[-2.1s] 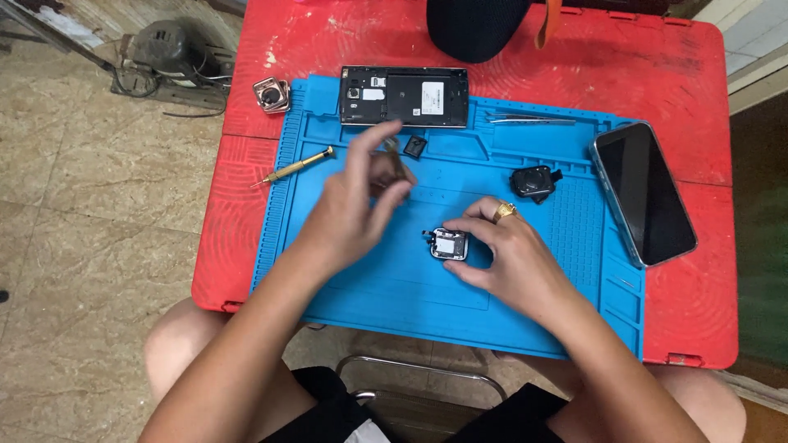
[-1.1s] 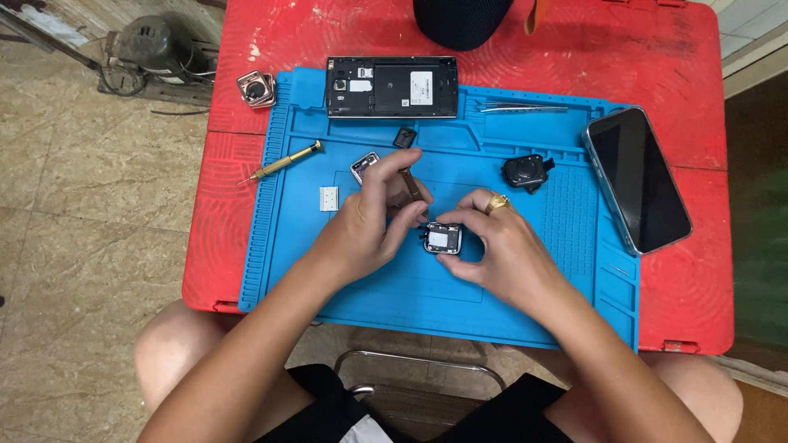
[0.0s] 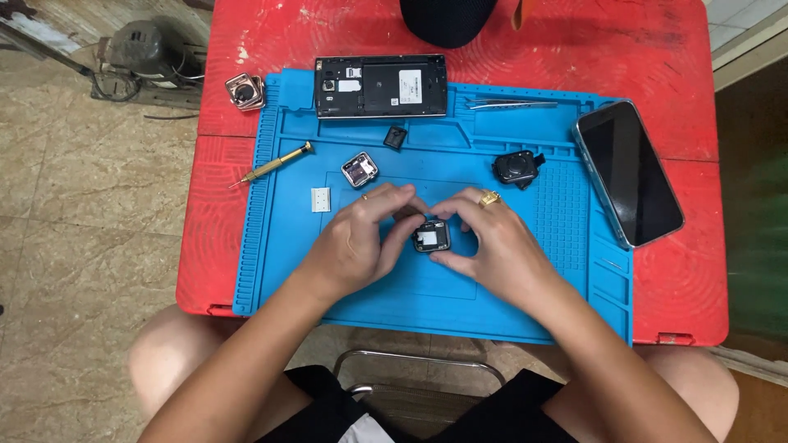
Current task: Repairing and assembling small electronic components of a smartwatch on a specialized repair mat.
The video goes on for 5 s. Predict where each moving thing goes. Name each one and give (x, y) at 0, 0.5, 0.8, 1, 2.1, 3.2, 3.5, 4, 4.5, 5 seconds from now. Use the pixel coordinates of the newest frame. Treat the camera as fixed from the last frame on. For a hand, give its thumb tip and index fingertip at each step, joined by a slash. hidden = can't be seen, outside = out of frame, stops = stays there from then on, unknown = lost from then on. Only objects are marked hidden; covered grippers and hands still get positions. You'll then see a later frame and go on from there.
brown-handled screwdriver: (412, 208) (401, 193) (392, 184) (392, 182) (394, 182) (399, 185) (398, 183) (411, 200) stops
left hand: (420, 216)/(416, 192) (404, 193)/(401, 158) (393, 181)/(388, 144) (395, 181)/(391, 145) (398, 180)/(396, 144) (404, 182)/(400, 144) (401, 178)/(401, 139) (425, 262)/(428, 216) (426, 254)/(430, 221) (434, 257)/(434, 220)
right hand: (439, 257)/(433, 215) (441, 255)/(431, 215) (439, 251)/(429, 217) (437, 251)/(427, 220) (435, 252)/(428, 232) (434, 256)/(431, 233) (431, 248)/(430, 236) (438, 235)/(437, 233) (442, 235)/(442, 236) (443, 236)/(441, 230)

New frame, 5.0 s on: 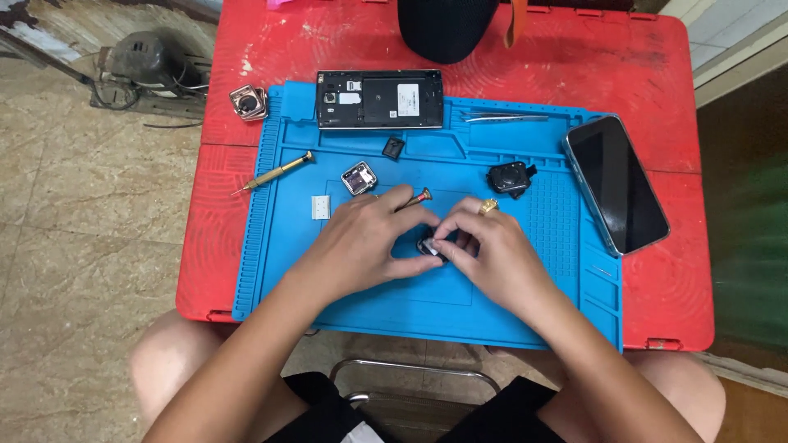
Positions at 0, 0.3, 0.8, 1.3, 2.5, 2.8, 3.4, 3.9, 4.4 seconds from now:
brown-handled screwdriver: (411, 203) (414, 209) (389, 178) (267, 166) (401, 201) stops
small white rectangular plate: (432, 247) (435, 246) (418, 224) (299, 204) stops
left hand: (431, 264)/(431, 227) (425, 249)/(423, 245) (404, 225)/(402, 216) (284, 200)/(282, 198) (415, 211)/(405, 179) (409, 206)/(400, 179) (404, 208)/(399, 177) (403, 204)/(396, 169) (404, 198)/(396, 165)
right hand: (440, 243)/(438, 237) (440, 245)/(436, 237) (440, 269)/(434, 229) (454, 256)/(419, 225) (452, 263)/(434, 207) (450, 266)/(434, 207) (434, 266)/(425, 214) (432, 264)/(435, 226) (432, 265)/(437, 227)

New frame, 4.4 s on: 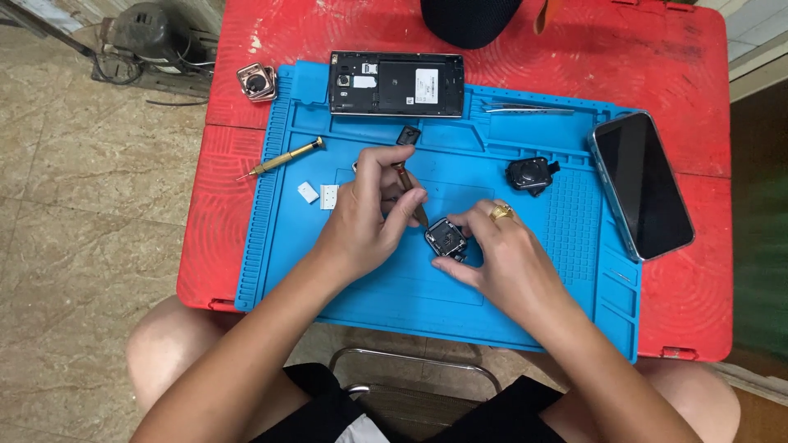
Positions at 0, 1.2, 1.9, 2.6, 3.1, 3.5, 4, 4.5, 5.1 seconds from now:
brown-handled screwdriver: (411, 193) (403, 185) (412, 183) (409, 179) (355, 200) (318, 214) (277, 230) stops
metal tweezers: (527, 108) (527, 108) (527, 108) (527, 108) (527, 108) (527, 108) (518, 98) (433, 196) (411, 221)
left hand: (420, 191)/(413, 155) (405, 175)/(400, 141) (422, 201)/(409, 132) (417, 198)/(406, 130) (270, 186)/(280, 161) (274, 207)/(281, 186) (287, 148)/(299, 134) (436, 203)/(450, 210) (403, 223)/(412, 220)
right hand: (444, 261)/(450, 221) (439, 261)/(445, 236) (449, 262)/(444, 236) (445, 259)/(442, 233) (446, 260)/(436, 240) (477, 202)/(466, 169) (520, 115)/(532, 109) (456, 241)/(458, 218) (447, 260)/(450, 223)

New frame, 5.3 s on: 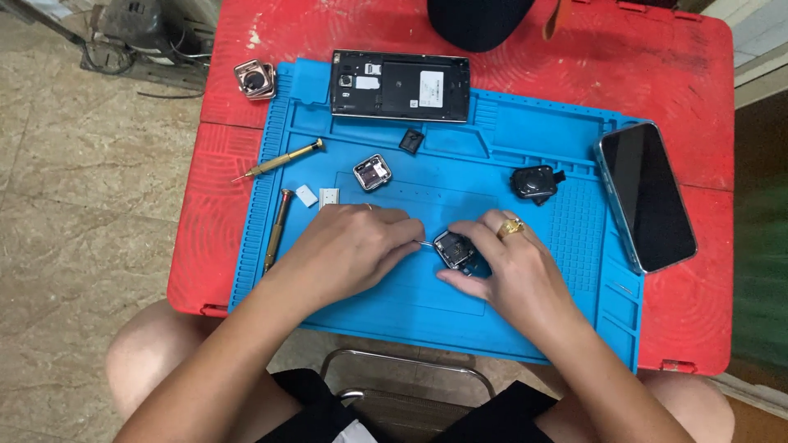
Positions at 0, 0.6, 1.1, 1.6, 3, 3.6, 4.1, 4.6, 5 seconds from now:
open smartwatch body: (453, 249) (451, 252) (446, 248) (446, 247) (445, 234) (446, 237) (447, 236) stops
brown-handled screwdriver: (276, 234) (276, 234) (276, 234) hidden (420, 187) (432, 200) (433, 199) (445, 213) (456, 219)
metal tweezers: (416, 241) (414, 232) (411, 237) (396, 198) (278, 143) stops
left hand: (412, 241)/(416, 246) (405, 235)/(415, 228) (405, 238)/(418, 229) (377, 213)/(394, 201) (428, 209)/(417, 146) (442, 219)/(440, 169) (444, 219)/(441, 170) (451, 232)/(466, 192) (454, 233)/(484, 194)
right hand: (447, 273)/(452, 232) (458, 271)/(446, 261) (453, 273)/(450, 268) (454, 267)/(448, 266) (458, 251)/(455, 254) stops

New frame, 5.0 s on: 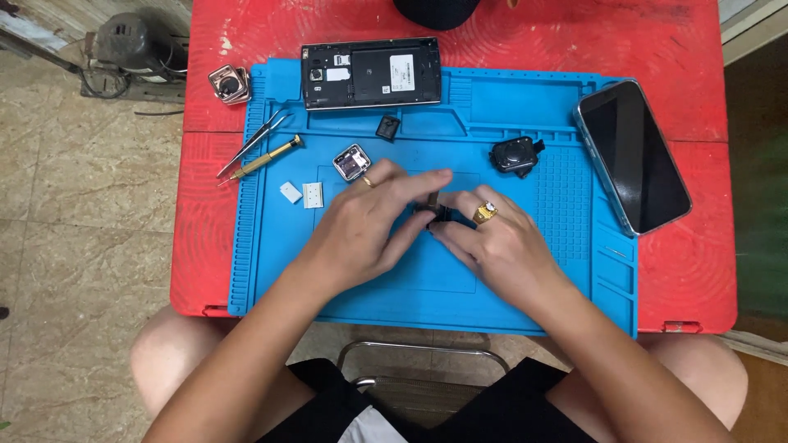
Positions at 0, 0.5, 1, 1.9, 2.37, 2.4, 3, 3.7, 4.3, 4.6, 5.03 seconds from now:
brown-handled screwdriver: (432, 198) (430, 196) (430, 191) (373, 162) (367, 162) (367, 162) (381, 182) (387, 179) (394, 181) (307, 141) (260, 125)
left hand: (429, 212)/(450, 169) (429, 208)/(446, 168) (433, 207)/(442, 170) (387, 173)/(362, 112) (386, 173)/(381, 157) (385, 171)/(381, 156) (399, 191)/(388, 171) (403, 184)/(390, 166) (409, 188)/(395, 168) (333, 143)/(308, 122) (311, 130)/(281, 107)
right hand: (440, 227)/(442, 235) (439, 228)/(442, 235) (439, 229)/(443, 235) (441, 230)/(441, 234) (440, 234)/(440, 234) (441, 234)/(441, 234) (441, 232)/(440, 232) (438, 233)/(438, 224) (437, 226)/(436, 221) (442, 214)/(435, 214) (439, 155)/(436, 151)

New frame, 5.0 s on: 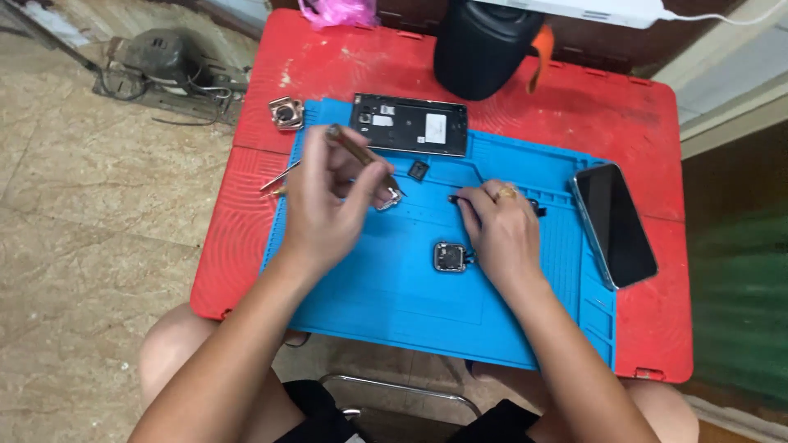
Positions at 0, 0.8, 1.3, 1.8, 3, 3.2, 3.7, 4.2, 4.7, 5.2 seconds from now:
brown-handled screwdriver: (363, 155) (366, 170) (409, 197) hidden (439, 230) (431, 222) (428, 220) (428, 225) (442, 229) (429, 217)
left hand: (381, 163)/(362, 142) (383, 182)/(376, 161) (418, 214)/(418, 193) (524, 381)/(527, 382) (442, 241)/(451, 203) (436, 231)/(441, 192) (431, 230)/(438, 191) (435, 236)/(447, 200) (441, 238)/(466, 202) (431, 233)/(442, 182)
right hand: (464, 199)/(461, 196) (450, 272)/(453, 243) (453, 274)/(451, 242) (437, 277)/(448, 233) (453, 283)/(460, 249) stops

